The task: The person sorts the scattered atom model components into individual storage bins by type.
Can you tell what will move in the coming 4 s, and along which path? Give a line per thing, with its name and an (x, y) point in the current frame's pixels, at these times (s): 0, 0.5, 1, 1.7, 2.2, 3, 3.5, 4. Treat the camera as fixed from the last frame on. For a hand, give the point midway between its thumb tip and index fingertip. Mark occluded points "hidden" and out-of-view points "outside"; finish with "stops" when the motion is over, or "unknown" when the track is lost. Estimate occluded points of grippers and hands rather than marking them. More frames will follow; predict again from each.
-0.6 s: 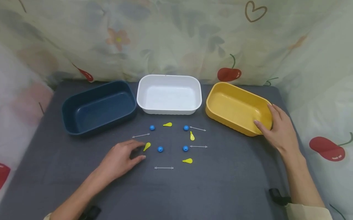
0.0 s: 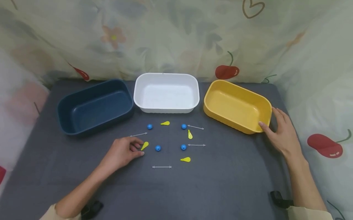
yellow teardrop-shaped model piece: (145, 145) (146, 146) (145, 145) (151, 139) (166, 125) (187, 112) (201, 105) (210, 98)
left hand: (144, 147) (145, 148) (144, 146) (150, 138) (166, 125) (186, 112) (199, 105) (208, 100)

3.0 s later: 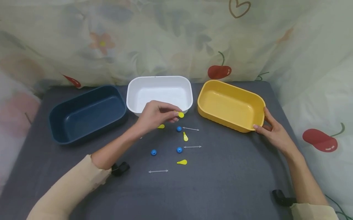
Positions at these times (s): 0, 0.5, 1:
yellow teardrop-shaped model piece: (180, 114) (194, 106) (203, 99)
left hand: (179, 114) (192, 107) (201, 101)

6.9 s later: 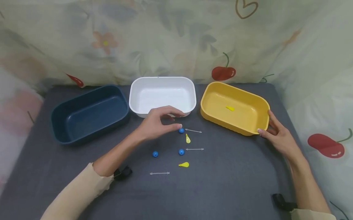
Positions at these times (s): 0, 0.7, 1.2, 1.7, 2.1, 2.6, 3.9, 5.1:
yellow teardrop-shaped model piece: hidden (163, 127) (163, 127) (163, 127) (162, 128) (166, 129) (181, 123) (209, 103)
left hand: (183, 121) (165, 125) (162, 126) (162, 126) (162, 128) (164, 128) (179, 123) (205, 103)

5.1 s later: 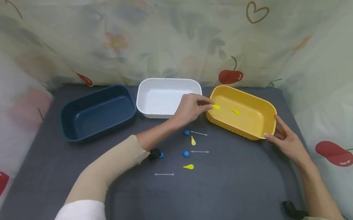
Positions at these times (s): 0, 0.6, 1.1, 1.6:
yellow teardrop-shaped model piece: (216, 106) (230, 105) (239, 105) (240, 108)
left hand: (212, 105) (226, 105) (234, 104) (235, 107)

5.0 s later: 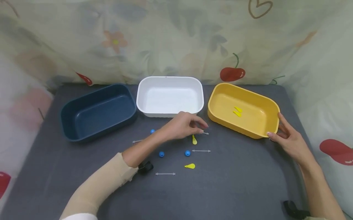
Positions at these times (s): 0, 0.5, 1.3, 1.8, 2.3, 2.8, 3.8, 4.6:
yellow teardrop-shaped model piece: (194, 141) (194, 141) (193, 144) (193, 146) (193, 147) (197, 144) (213, 130) (226, 117)
left hand: (204, 130) (196, 136) (192, 143) (192, 143) (192, 145) (196, 143) (212, 129) (222, 117)

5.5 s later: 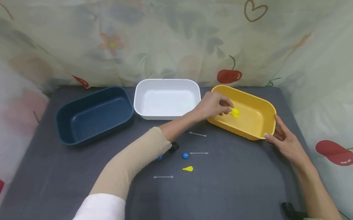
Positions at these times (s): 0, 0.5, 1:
yellow teardrop-shaped model piece: (234, 111) (242, 114) (240, 117)
left hand: (230, 109) (236, 113) (236, 116)

